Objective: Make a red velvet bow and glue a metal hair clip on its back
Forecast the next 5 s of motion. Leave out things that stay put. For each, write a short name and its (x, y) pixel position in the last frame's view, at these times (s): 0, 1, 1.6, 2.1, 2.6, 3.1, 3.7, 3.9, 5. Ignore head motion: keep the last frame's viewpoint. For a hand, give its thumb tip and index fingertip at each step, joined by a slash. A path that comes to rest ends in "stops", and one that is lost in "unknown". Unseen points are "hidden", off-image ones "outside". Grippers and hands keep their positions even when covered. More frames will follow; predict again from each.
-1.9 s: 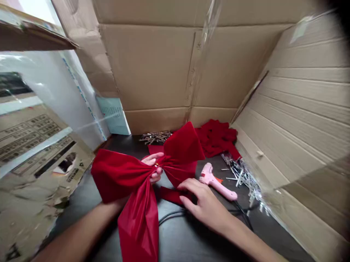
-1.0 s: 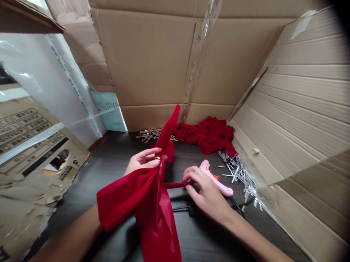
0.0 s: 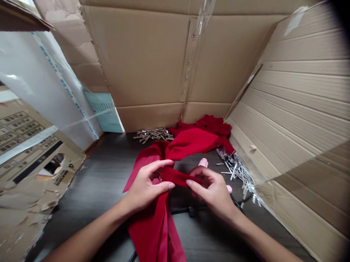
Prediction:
large red velvet bow: (162, 177) (162, 171) (162, 172) (163, 169) (175, 179) (178, 182) (178, 181) stops
narrow red velvet strip: (180, 178) (180, 172) (180, 174) (181, 170) (183, 178) hidden hidden hidden (180, 177)
left hand: (174, 184)/(173, 163) (168, 172)/(165, 163) (168, 171)/(165, 164) (166, 168)/(168, 157) (180, 193)/(181, 169) (182, 200)/(185, 174) (184, 205)/(183, 172) (184, 204)/(182, 170) (183, 199)/(182, 170)
right hand: (185, 180)/(189, 180) (190, 176)/(191, 174) (188, 174)/(187, 173) (189, 170)/(192, 174) (184, 177)/(184, 178) (183, 180)/(181, 182) (181, 179)/(178, 178) (181, 179)/(179, 175) (180, 177)/(183, 176)

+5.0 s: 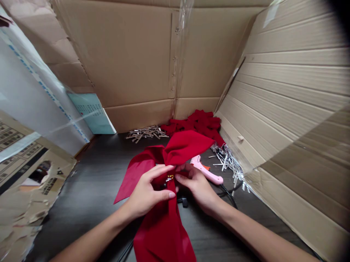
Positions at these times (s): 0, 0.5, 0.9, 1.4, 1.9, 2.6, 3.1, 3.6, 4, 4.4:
left hand: (176, 195)/(174, 167) (178, 195)/(175, 167) (176, 189)/(174, 166) (174, 186)/(174, 169) (170, 183)/(172, 168) (171, 184)/(170, 166) (172, 186)/(169, 166) stops
right hand: (173, 174)/(175, 173) (173, 174)/(176, 172) (173, 175)/(176, 173) (172, 180)/(175, 173) (178, 170)/(177, 174) (175, 173)/(178, 175) (176, 172)/(183, 175) (176, 170)/(181, 176) (177, 169)/(181, 176) (175, 172)/(179, 175)

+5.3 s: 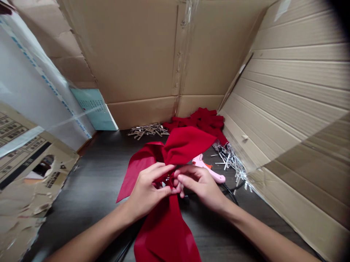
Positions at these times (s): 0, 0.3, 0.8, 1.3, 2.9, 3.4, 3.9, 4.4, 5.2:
narrow red velvet strip: (173, 178) (172, 182) (170, 185) (164, 178) (171, 176) (172, 178) (174, 180) (176, 182) (178, 182)
left hand: (176, 188)/(176, 167) (179, 192)/(177, 170) (173, 187)/(179, 173) (177, 187)/(162, 155) (180, 184)/(176, 184) (180, 184)/(171, 185) (178, 183)/(172, 183) (177, 184)/(172, 185) (172, 185)/(173, 195)
right hand: (178, 176)/(175, 178) (171, 182)/(177, 181) (171, 180)/(176, 181) (172, 177)/(171, 172) unknown

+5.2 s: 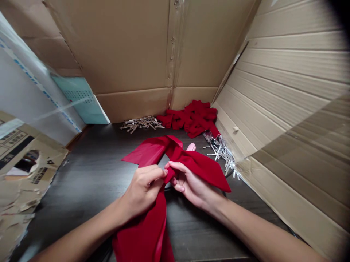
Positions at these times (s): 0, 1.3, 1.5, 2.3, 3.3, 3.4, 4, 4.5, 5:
large red velvet bow: (168, 173) (169, 173) (168, 173) (165, 171) (165, 175) (165, 175) (165, 180) stops
left hand: (164, 177)/(164, 186) (166, 179)/(168, 183) (169, 176)/(165, 178) (166, 168)/(167, 174) (165, 171)/(165, 172) (165, 173)/(164, 171) (165, 180)/(173, 180) (165, 181)/(171, 178) (164, 181)/(170, 178)

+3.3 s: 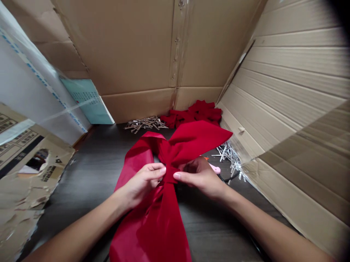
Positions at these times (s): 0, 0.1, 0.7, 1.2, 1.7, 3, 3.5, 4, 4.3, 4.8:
large red velvet bow: (170, 175) (169, 175) (169, 180) (169, 178) (169, 179) (168, 182) (169, 182) (170, 177) stops
left hand: (169, 171)/(169, 172) (169, 173)/(168, 170) (169, 180)/(177, 180) (169, 180)/(175, 178) (168, 180)/(174, 177) (162, 183)/(171, 173) (165, 182)/(165, 180) (170, 174)/(170, 171) (173, 174)/(173, 170) (177, 178)/(171, 174)
right hand: (172, 175)/(180, 178) (172, 177)/(181, 178) (170, 178)/(177, 181) (170, 172)/(178, 178) (172, 172)/(179, 179) (171, 174)/(182, 178) (169, 176)/(178, 181) (172, 171)/(179, 178) (173, 170)/(180, 178) (173, 166)/(179, 176)

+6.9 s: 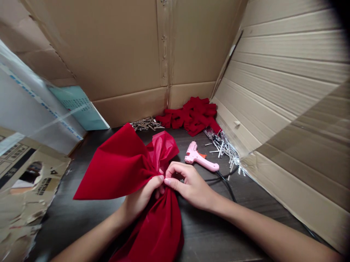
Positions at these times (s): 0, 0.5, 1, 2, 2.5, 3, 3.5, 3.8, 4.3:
left hand: (162, 175)/(161, 193) (163, 179)/(161, 194) (164, 179)/(156, 197) (166, 182)/(161, 197) (169, 183)/(162, 195) (169, 184)/(161, 196) (169, 185)/(158, 197) (169, 184)/(157, 198) (169, 188)/(159, 198)
right hand: (165, 179)/(169, 183) (164, 183)/(169, 180) (164, 180)/(170, 179) (169, 182)/(178, 176) (171, 182)/(180, 176) (171, 183)/(180, 177) (171, 183)/(178, 178) (171, 178)/(176, 176) (166, 184)/(173, 177)

